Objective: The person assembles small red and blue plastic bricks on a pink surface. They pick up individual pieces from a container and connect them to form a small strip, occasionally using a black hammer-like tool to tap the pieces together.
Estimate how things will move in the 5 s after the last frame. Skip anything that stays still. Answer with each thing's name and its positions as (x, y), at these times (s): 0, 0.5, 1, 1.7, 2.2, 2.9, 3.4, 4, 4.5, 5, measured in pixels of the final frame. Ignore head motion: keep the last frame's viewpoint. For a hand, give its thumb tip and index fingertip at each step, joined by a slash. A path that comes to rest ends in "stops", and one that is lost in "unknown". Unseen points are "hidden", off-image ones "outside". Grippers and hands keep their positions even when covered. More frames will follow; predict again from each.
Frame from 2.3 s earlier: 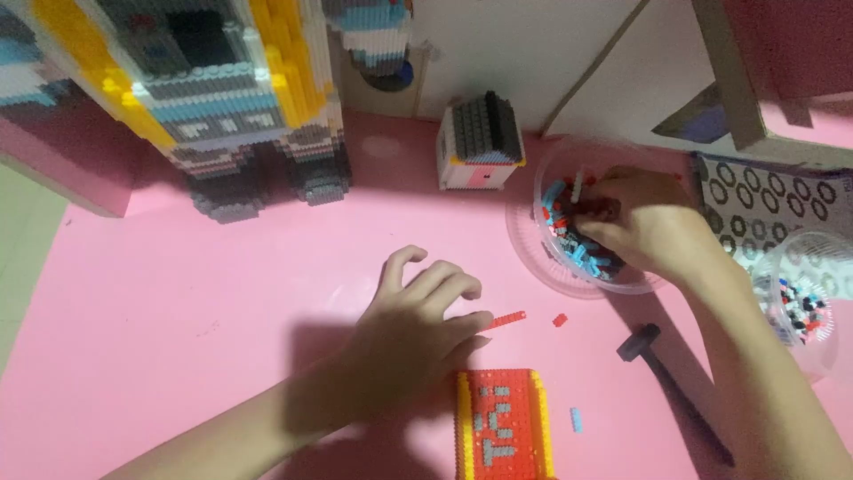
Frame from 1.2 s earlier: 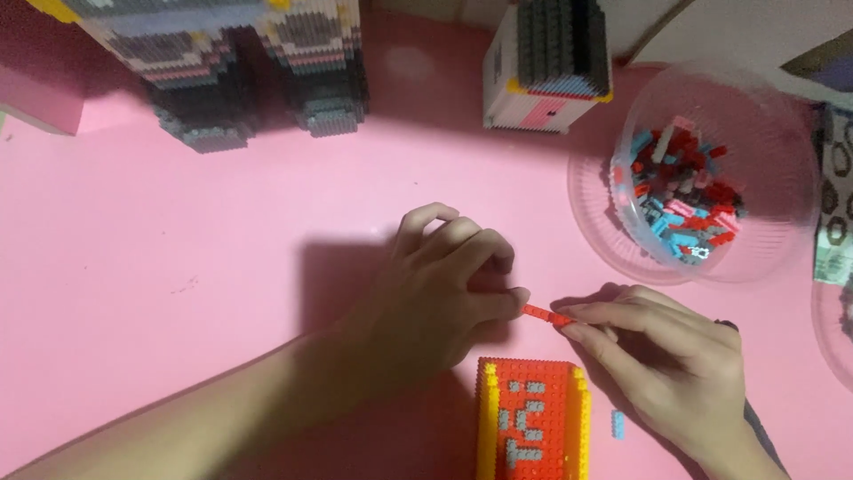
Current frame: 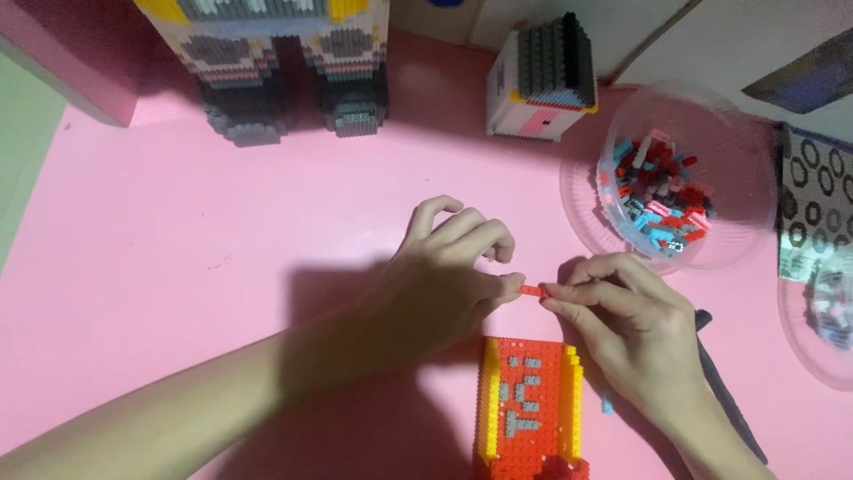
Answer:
long red brick strip: (530, 291) (531, 288) (534, 294) (549, 278) (523, 231) (506, 240) (512, 240) hidden hidden (493, 319)
left hand: (496, 278)/(482, 307) (494, 252)/(489, 273) (498, 269)/(504, 298) (516, 269)/(554, 279) (478, 246)/(519, 221) (489, 264)/(508, 266) (487, 279)/(526, 262) (539, 308)/(544, 310) (525, 311)/(530, 278) (478, 312)/(462, 303)
right hand: (551, 304)/(549, 289) (537, 312)/(546, 277) (544, 309)/(551, 280) (605, 320)/(605, 294) (747, 208)/(740, 195) (691, 152)/(682, 159) (645, 164)/(649, 171) (711, 154)/(711, 157) (704, 200)/(761, 244) (666, 190)/(657, 189)

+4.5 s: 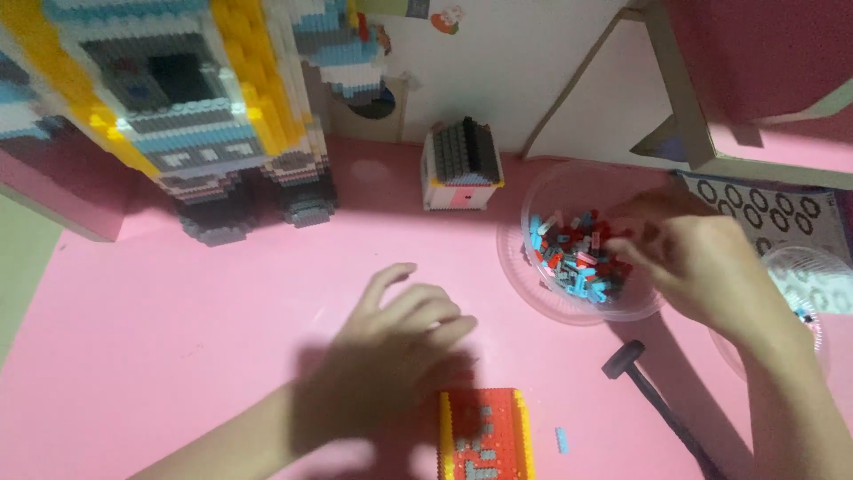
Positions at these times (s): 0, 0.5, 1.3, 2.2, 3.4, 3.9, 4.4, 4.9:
long red brick strip: hidden (438, 374) (479, 345) (472, 343) (472, 343) (470, 342) (470, 341) (480, 339)
small red brick: hidden hidden (495, 346) (482, 345) (479, 344) (476, 344) hidden hidden
left hand: (466, 363)/(467, 333) (423, 369)/(412, 363) (458, 335)/(462, 338) (454, 318)/(445, 332) (454, 327)/(446, 333) (452, 323)/(441, 337) (462, 333)/(452, 334) (441, 344)/(458, 323)
right hand: (611, 245)/(665, 278) (584, 240)/(579, 238) (494, 357)/(488, 342) (490, 356)/(481, 336) (487, 352)/(477, 331) (484, 355)/(478, 336) (483, 358)/(470, 331) (541, 334)/(531, 310)

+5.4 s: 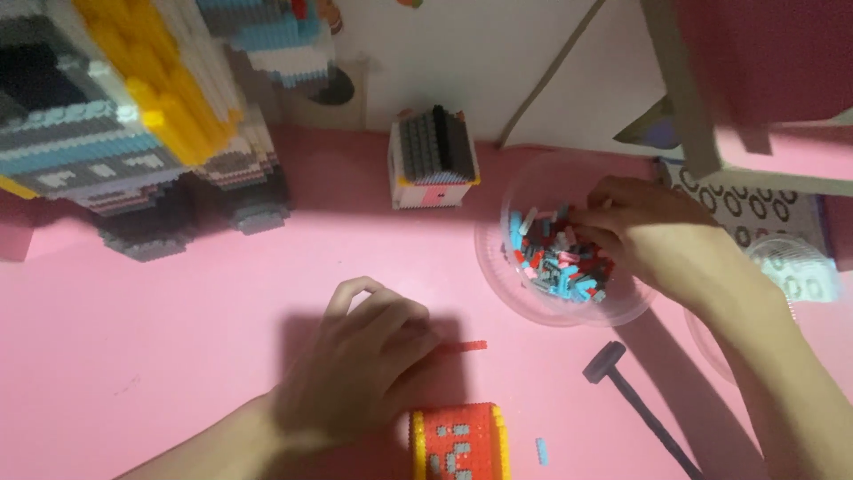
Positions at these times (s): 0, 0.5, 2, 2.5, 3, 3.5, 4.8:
long red brick strip: (461, 347) (459, 352) (455, 355) (450, 362) (458, 360) (454, 360) (448, 360)
small red brick: hidden hidden (649, 215) (589, 273) (503, 357) hidden (470, 362)
left hand: (437, 364)/(437, 337) (435, 359)/(436, 342) (425, 339)/(410, 362) (430, 346)/(418, 363) (429, 337)/(420, 356) (420, 335)/(416, 355) (417, 328)/(402, 356)
right hand: (588, 226)/(579, 229) (592, 282)/(594, 276) (668, 236)/(662, 219) (503, 378)/(479, 344) (499, 371)/(491, 337) (499, 362)/(491, 335) (474, 367)/(474, 353)

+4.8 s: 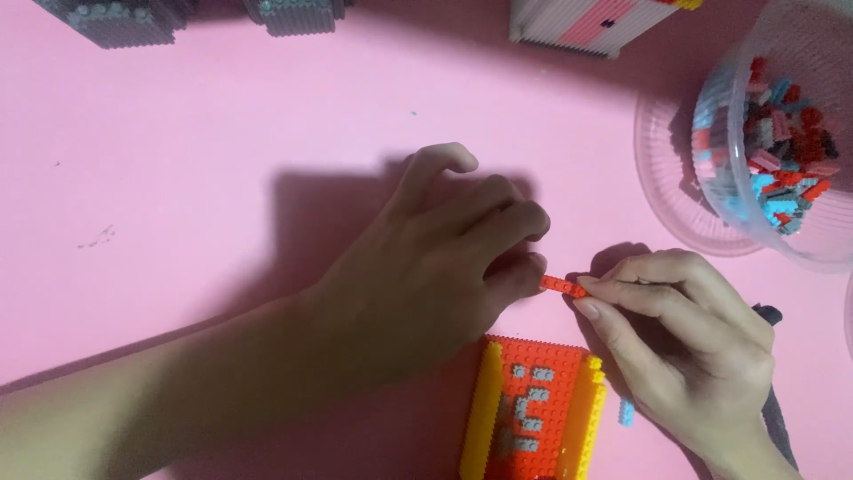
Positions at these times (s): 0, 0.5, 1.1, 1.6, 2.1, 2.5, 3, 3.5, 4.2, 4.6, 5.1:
long red brick strip: (557, 285) (558, 287) (556, 283) (555, 281) (572, 270) (585, 284) (581, 305) (546, 261) (527, 264) stops
left hand: (530, 234)/(501, 270) (531, 234)/(493, 274) (525, 235)/(492, 278) (518, 243)/(490, 279) (542, 249)/(527, 263) (555, 289)/(532, 303) (564, 306)/(581, 280) (532, 257)/(531, 263) (513, 302)/(541, 229) (525, 297)/(540, 242) (500, 274)/(541, 239)
right hand: (581, 298)/(587, 281) (581, 297)/(586, 281) (581, 284)/(584, 273) (571, 288)/(575, 268) (565, 294)/(595, 248) (575, 307)/(589, 264) (603, 345)/(610, 300) outside outside/(822, 152) (756, 146)/(760, 120) outside/(814, 109)

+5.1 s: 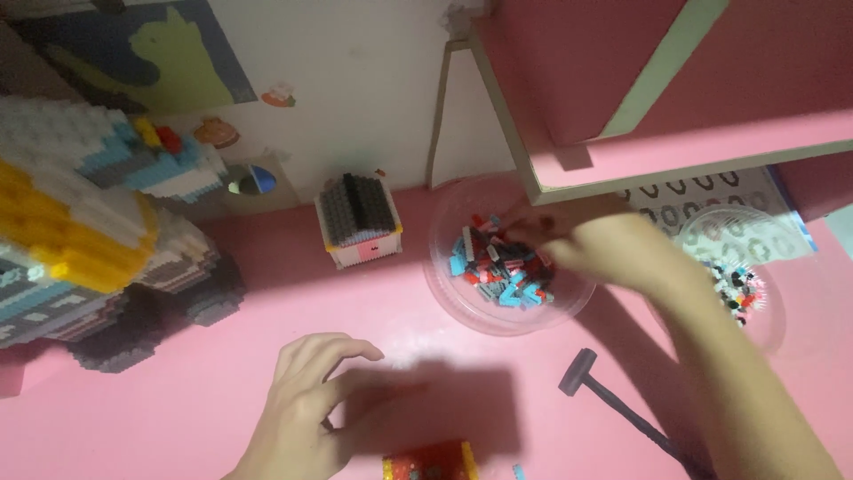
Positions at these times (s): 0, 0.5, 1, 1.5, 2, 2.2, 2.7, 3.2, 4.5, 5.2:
long red brick strip: (399, 389) (399, 389) (399, 389) (376, 388) (389, 388) (404, 394) (407, 385) (408, 385) (392, 383) (393, 390)
small red brick: hidden hidden hidden hidden (482, 369) (471, 422) (442, 391) (428, 385) (400, 381) hidden
left hand: (379, 407)/(386, 374) (390, 400)/(390, 371) (387, 400)/(400, 379) (368, 383)/(385, 358) (380, 420)/(378, 409) (382, 400)/(392, 401) (368, 377)/(368, 397) (390, 405)/(369, 391) (377, 389)/(359, 402) (370, 383)/(403, 366)
right hand: (517, 234)/(504, 236) (483, 271)/(482, 250) (476, 266)/(476, 251) (481, 241)/(478, 231) (484, 386)/(473, 366) (461, 441)/(470, 433) (444, 408)/(443, 385) (433, 394)/(427, 386) (405, 391)/(405, 379) (578, 251)/(559, 238)

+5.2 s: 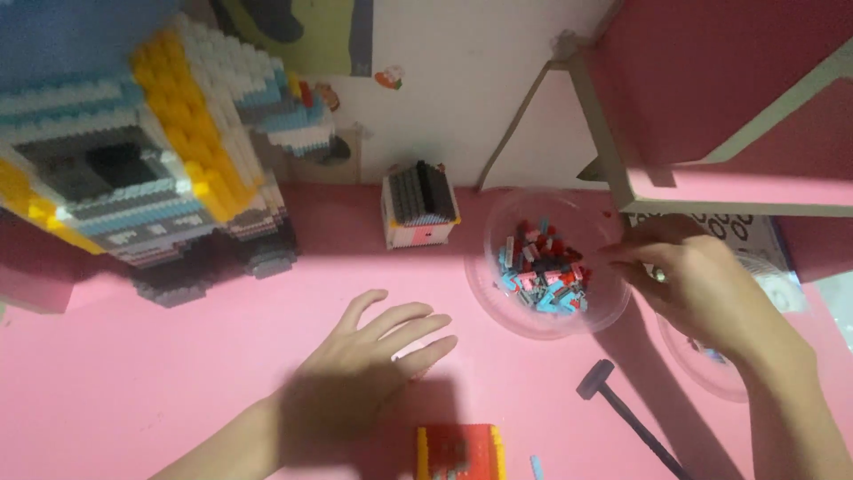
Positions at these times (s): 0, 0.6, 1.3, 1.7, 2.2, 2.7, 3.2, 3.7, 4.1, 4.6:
small light blue brick: hidden hidden (565, 291) (464, 380) (456, 373) (449, 378) (442, 379) (438, 379) stops
left hand: (410, 361)/(445, 349) (413, 354)/(424, 349) (437, 365)/(419, 371) (412, 348)/(405, 377) (424, 386)/(411, 385) (425, 389)/(405, 390) (427, 381)/(402, 390) (424, 371)/(399, 387) (424, 364)/(397, 387) (429, 366)/(397, 388)
right hand: (619, 271)/(601, 257) (568, 264)/(555, 267) (567, 308)/(559, 291) (458, 395)/(462, 374) (451, 386)/(446, 363) (444, 387)/(435, 363) (442, 389)/(431, 362) (439, 386)/(437, 373) (444, 385)/(441, 369) (438, 384)/(433, 373)

